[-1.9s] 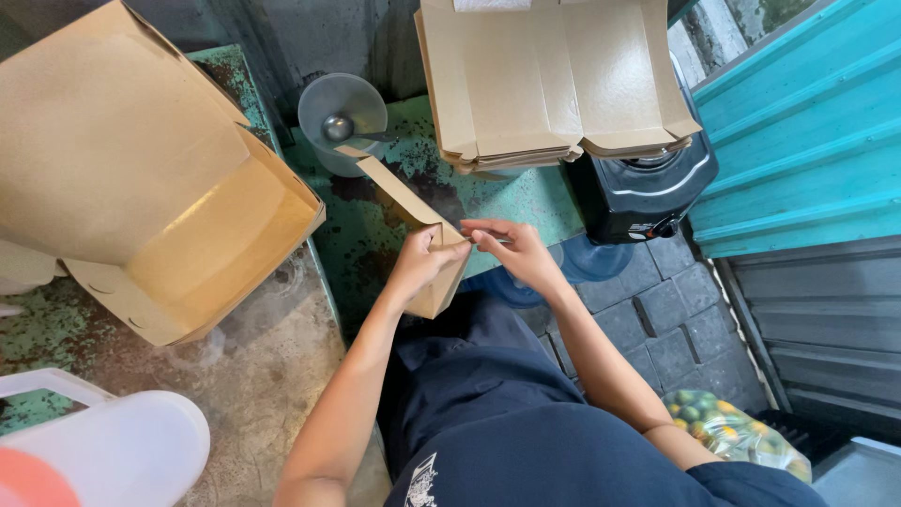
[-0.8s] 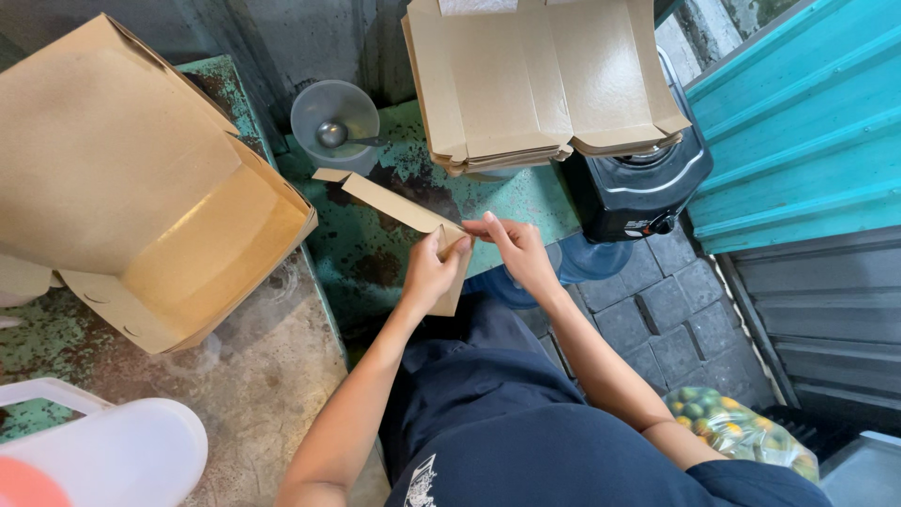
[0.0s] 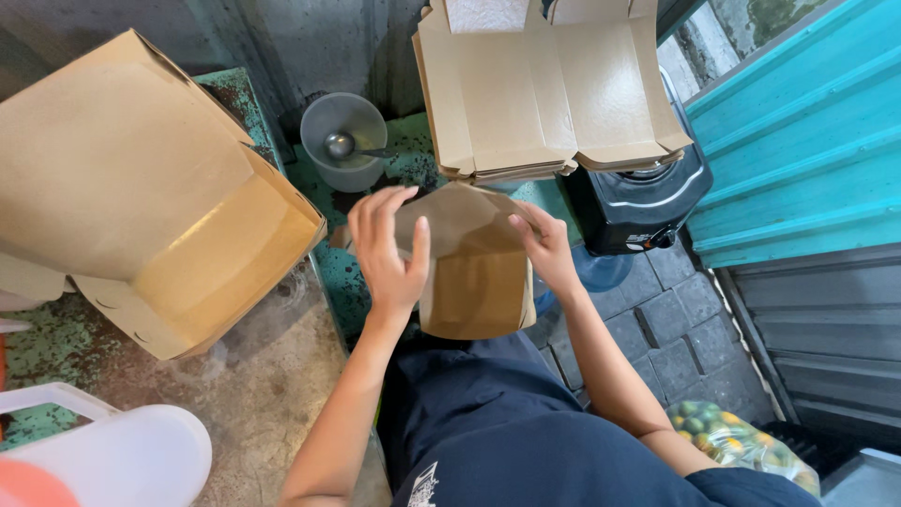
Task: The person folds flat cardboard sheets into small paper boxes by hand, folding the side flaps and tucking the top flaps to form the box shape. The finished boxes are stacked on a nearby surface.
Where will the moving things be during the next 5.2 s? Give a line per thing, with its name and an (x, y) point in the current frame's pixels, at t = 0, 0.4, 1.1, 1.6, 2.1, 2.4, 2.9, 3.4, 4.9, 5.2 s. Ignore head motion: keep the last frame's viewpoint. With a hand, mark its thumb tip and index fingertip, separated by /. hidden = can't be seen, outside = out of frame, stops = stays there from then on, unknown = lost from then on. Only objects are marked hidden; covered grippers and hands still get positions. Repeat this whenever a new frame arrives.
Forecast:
small brown cardboard box: (462, 256) (467, 272) (456, 274) (455, 273) (452, 273) (448, 272) (443, 270) (443, 271) (432, 268) (431, 268)
left hand: (421, 218)/(410, 195) (439, 233)/(456, 203) (449, 233)/(439, 211) (454, 237)/(439, 212) (456, 239)/(441, 212) (460, 240)/(440, 208) (459, 238)/(439, 206) (459, 238)/(441, 205) (449, 236)/(406, 213) (443, 234)/(445, 230)
right hand: (513, 217)/(508, 205) (497, 224)/(498, 210) (476, 229)/(477, 222) (472, 228)/(470, 219) (468, 230)/(466, 223) (469, 229)/(470, 221) (472, 229)/(471, 222) (470, 231)/(468, 223) stops

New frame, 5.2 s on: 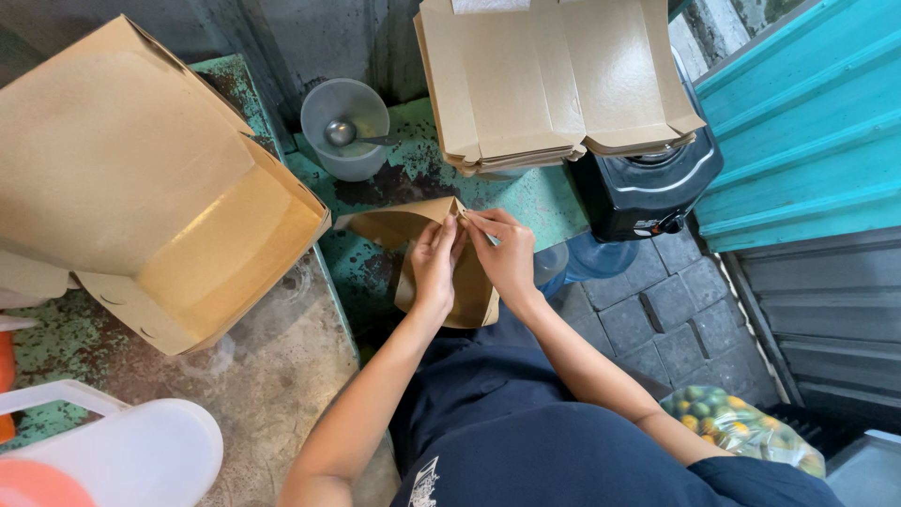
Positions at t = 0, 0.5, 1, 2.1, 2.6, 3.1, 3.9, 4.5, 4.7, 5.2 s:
small brown cardboard box: (436, 258) (437, 257) (437, 257) (440, 257) (439, 257) (439, 256) (434, 256) (467, 242) (456, 252) (444, 227)
left hand: (447, 222)/(450, 219) (448, 223)/(454, 230) (449, 222)/(452, 233) (451, 222)/(456, 230) (450, 223)/(456, 231) (455, 226)/(458, 232) (465, 226)/(470, 224) (498, 262)/(495, 223) (444, 212)/(480, 215) (462, 237)/(460, 225)
right hand: (470, 222)/(468, 210) (468, 223)/(464, 212) (467, 222)/(469, 213) (466, 222)/(466, 211) (468, 224)/(466, 214) (467, 225)/(466, 214) (471, 235)/(470, 222) (566, 210)/(569, 214) (548, 223)/(554, 226) (533, 227)/(513, 230)

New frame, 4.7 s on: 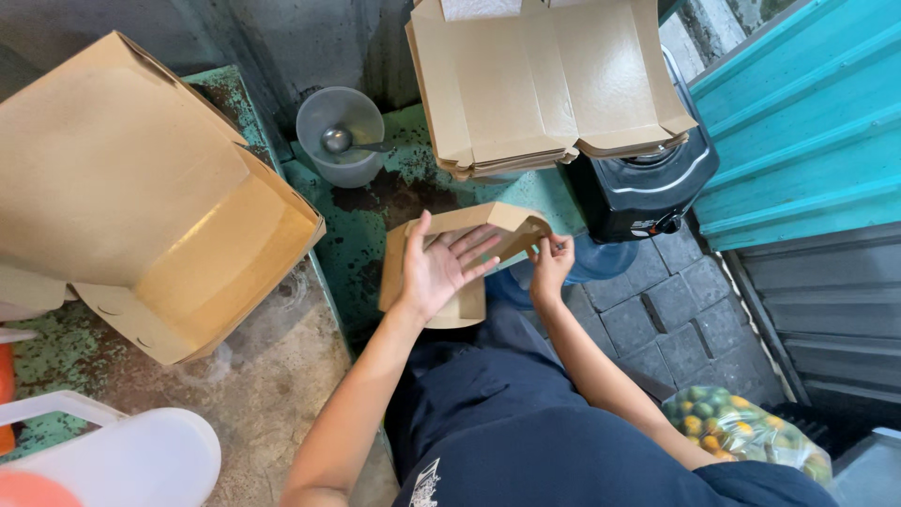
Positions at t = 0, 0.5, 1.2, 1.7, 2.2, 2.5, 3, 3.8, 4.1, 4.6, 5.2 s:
small brown cardboard box: (453, 256) (441, 232) (435, 230) (437, 231) (426, 219) (423, 210) (439, 220) (397, 222) (403, 235) (410, 227) (406, 228)
left hand: (440, 217)/(477, 219) (459, 241)/(457, 229) (446, 233)/(449, 232) (449, 234)/(452, 231) (453, 231)/(454, 228) (466, 239)/(468, 229) (458, 244)/(458, 229) (462, 238)/(464, 228) (465, 241)/(468, 231) (468, 230)/(464, 217) (464, 233)/(448, 230)
right hand: (545, 225)/(551, 228) (530, 229)/(511, 233) (501, 245)/(500, 244) (475, 261)/(471, 252) (469, 260)/(490, 239) (464, 241)/(464, 212) (476, 225)/(480, 217) stops

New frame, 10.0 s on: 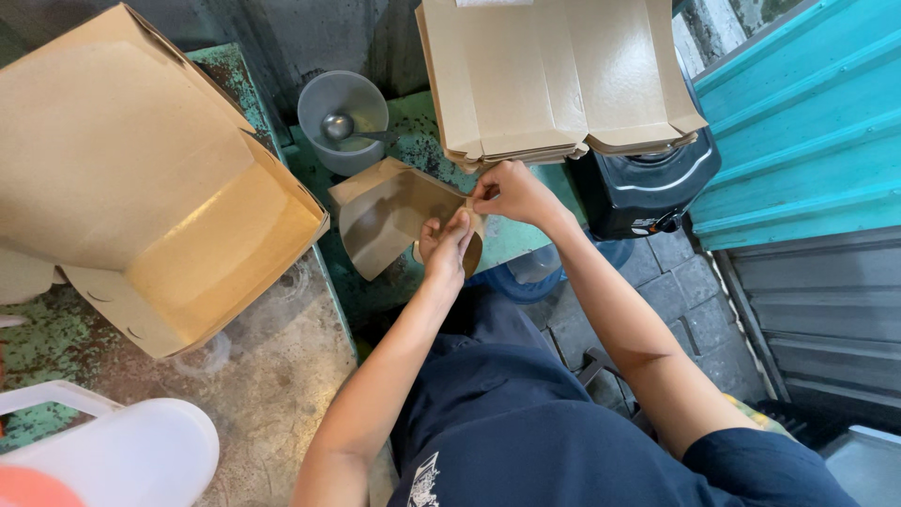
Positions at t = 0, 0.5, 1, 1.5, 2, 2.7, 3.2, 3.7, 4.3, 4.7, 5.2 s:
left hand: (464, 220)/(441, 220) (463, 220)/(440, 220) (463, 222)/(441, 216) (462, 220)/(440, 214) (461, 219)/(439, 208) (457, 214)/(436, 203) (455, 213)/(432, 198) stops
right hand: (477, 208)/(480, 199) (478, 204)/(482, 198) (480, 208)/(478, 199) (475, 208)/(477, 200) (474, 209)/(473, 202) (465, 199)/(469, 197) (466, 203)/(462, 199) (463, 195)/(467, 183) (466, 197)/(471, 197) (470, 198)/(473, 199) (465, 200)/(466, 200)

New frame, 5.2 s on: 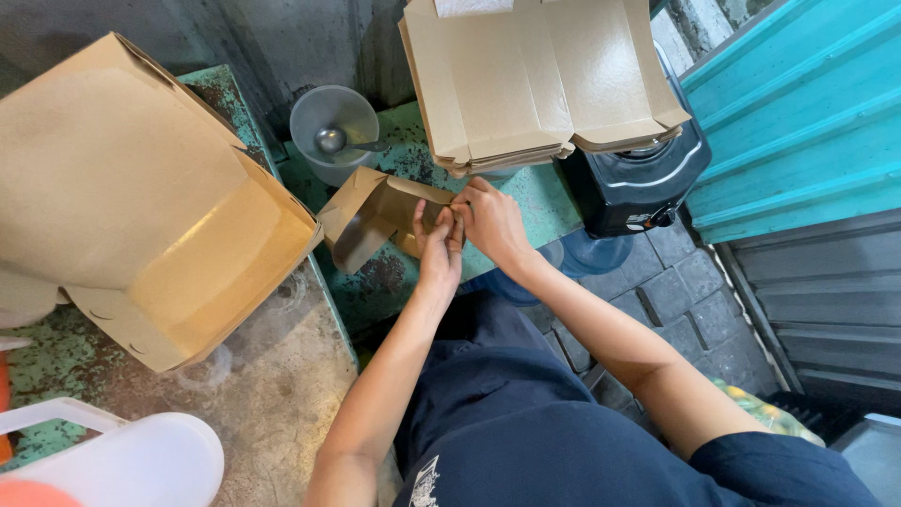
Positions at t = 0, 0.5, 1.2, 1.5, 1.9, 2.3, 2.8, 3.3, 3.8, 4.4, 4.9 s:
small brown cardboard box: (384, 218) (379, 214) (404, 248) (398, 233) (411, 238) (394, 234) (390, 227) (390, 229) (394, 238) (393, 219) (399, 197)
left hand: (447, 220)/(423, 202) (449, 216)/(430, 200) (458, 215)/(443, 199) (457, 209)/(446, 194) (462, 208)/(444, 191) (464, 205)/(444, 183) (461, 206)/(440, 186) (462, 209)/(439, 189) (463, 207)/(444, 189) (429, 218)/(450, 210) (454, 217)/(450, 209)
right hand: (459, 205)/(460, 205) (462, 213)/(461, 206) (471, 198)/(469, 192) (469, 201)/(472, 186) (477, 214)/(485, 203) (477, 207)/(486, 201) (471, 208)/(470, 189) (468, 209)/(472, 189) (470, 204)/(477, 194) (469, 228)/(474, 227) (489, 233)/(487, 223)

